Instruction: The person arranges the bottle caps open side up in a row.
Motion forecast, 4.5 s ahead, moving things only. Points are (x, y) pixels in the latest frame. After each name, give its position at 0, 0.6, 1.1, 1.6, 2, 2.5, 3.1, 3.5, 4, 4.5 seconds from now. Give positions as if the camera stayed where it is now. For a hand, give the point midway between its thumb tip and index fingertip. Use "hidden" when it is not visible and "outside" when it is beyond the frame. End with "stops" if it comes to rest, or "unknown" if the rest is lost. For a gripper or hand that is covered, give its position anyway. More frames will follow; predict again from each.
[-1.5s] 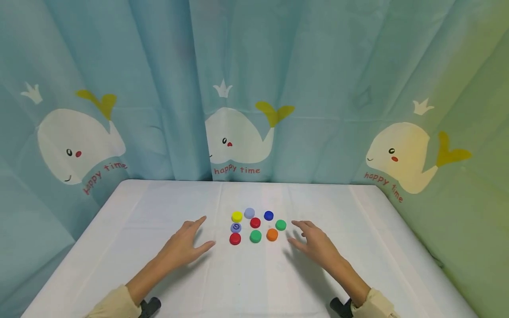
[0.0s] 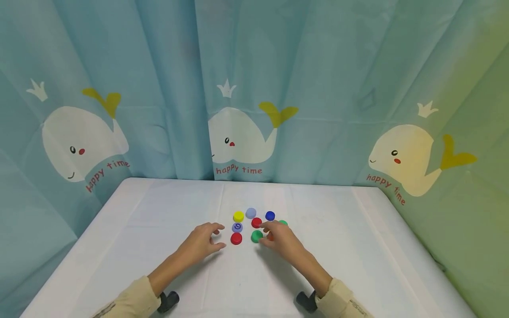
left hand: (224, 239) (228, 239) (230, 239) (231, 243) (232, 246) (233, 245) (228, 244) (228, 243) (232, 242) (230, 238)
right hand: (259, 236) (243, 238) (238, 240) (237, 242) (237, 244) (236, 244) (237, 244) (236, 243) (236, 240) (234, 237)

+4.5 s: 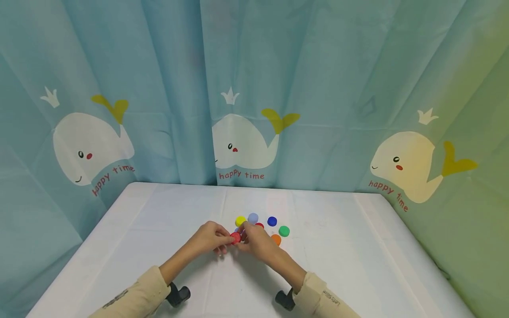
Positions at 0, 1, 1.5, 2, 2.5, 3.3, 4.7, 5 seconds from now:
red bottle cap: (235, 238) (240, 243) (238, 249) (236, 253) (232, 257) (229, 262) stops
left hand: (233, 242) (237, 247) (236, 250) (235, 257) (230, 262) (228, 265) (230, 240) (235, 235)
right hand: (237, 241) (240, 242) (239, 250) (235, 258) (231, 262) (231, 266) (240, 240) (240, 235)

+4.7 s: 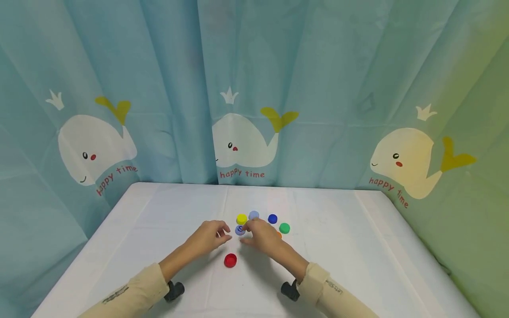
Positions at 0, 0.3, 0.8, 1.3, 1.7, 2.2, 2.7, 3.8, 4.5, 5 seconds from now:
left hand: (231, 237) (236, 232) (236, 228) (237, 230) (237, 231) (238, 233) (239, 231) (241, 223) (245, 231) (246, 232)
right hand: (241, 237) (241, 233) (244, 231) (243, 232) (243, 232) (242, 233) (241, 233) (242, 225) (247, 230) (248, 232)

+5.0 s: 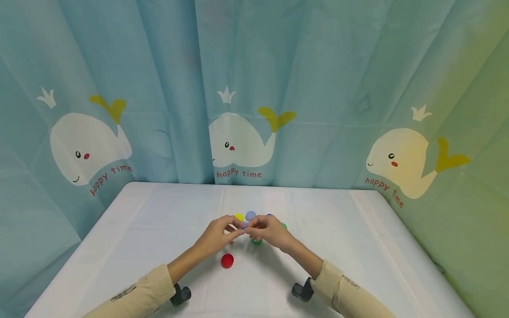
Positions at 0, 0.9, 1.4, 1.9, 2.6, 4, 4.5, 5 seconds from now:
lavender bottle cap with dark logo: (244, 226) (244, 246) (243, 255) (243, 261) stops
left hand: (244, 232) (241, 251) (240, 259) (239, 262) (238, 261) (233, 218) stops
right hand: (246, 233) (247, 251) (246, 261) (245, 265) (249, 261) (244, 218) (240, 220) (239, 221)

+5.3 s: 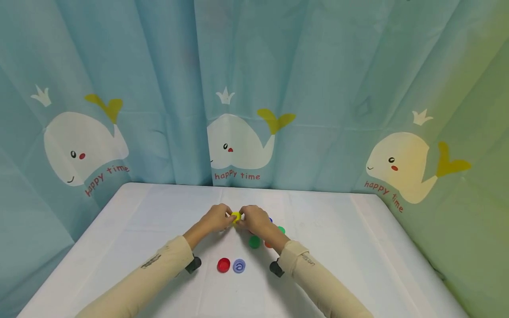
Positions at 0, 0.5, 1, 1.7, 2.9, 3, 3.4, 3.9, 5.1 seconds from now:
yellow bottle cap: (236, 216) (239, 219) (240, 224) (244, 229) (253, 244) (254, 249) (255, 257) (255, 263) (255, 264)
left hand: (233, 218) (237, 219) (238, 224) (242, 230) (252, 245) (252, 248) (253, 259) (252, 269) (249, 258)
right hand: (238, 220) (240, 223) (242, 224) (246, 233) (257, 250) (257, 253) (260, 263) (260, 268) (262, 260)

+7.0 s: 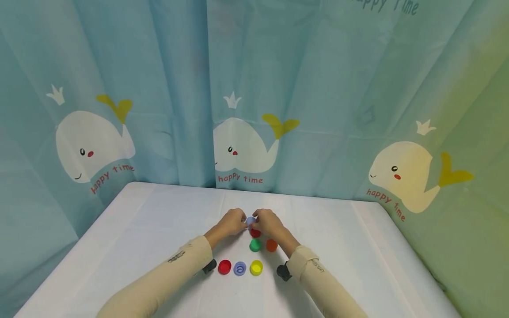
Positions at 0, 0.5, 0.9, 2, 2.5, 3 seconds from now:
plain lavender bottle cap: (250, 222) (251, 219) (254, 216) (255, 219) (258, 222) (265, 232)
left hand: (245, 225) (246, 223) (249, 217) (252, 221) (256, 224) (263, 233)
right hand: (251, 223) (252, 223) (254, 220) (255, 222) (260, 226) (267, 237)

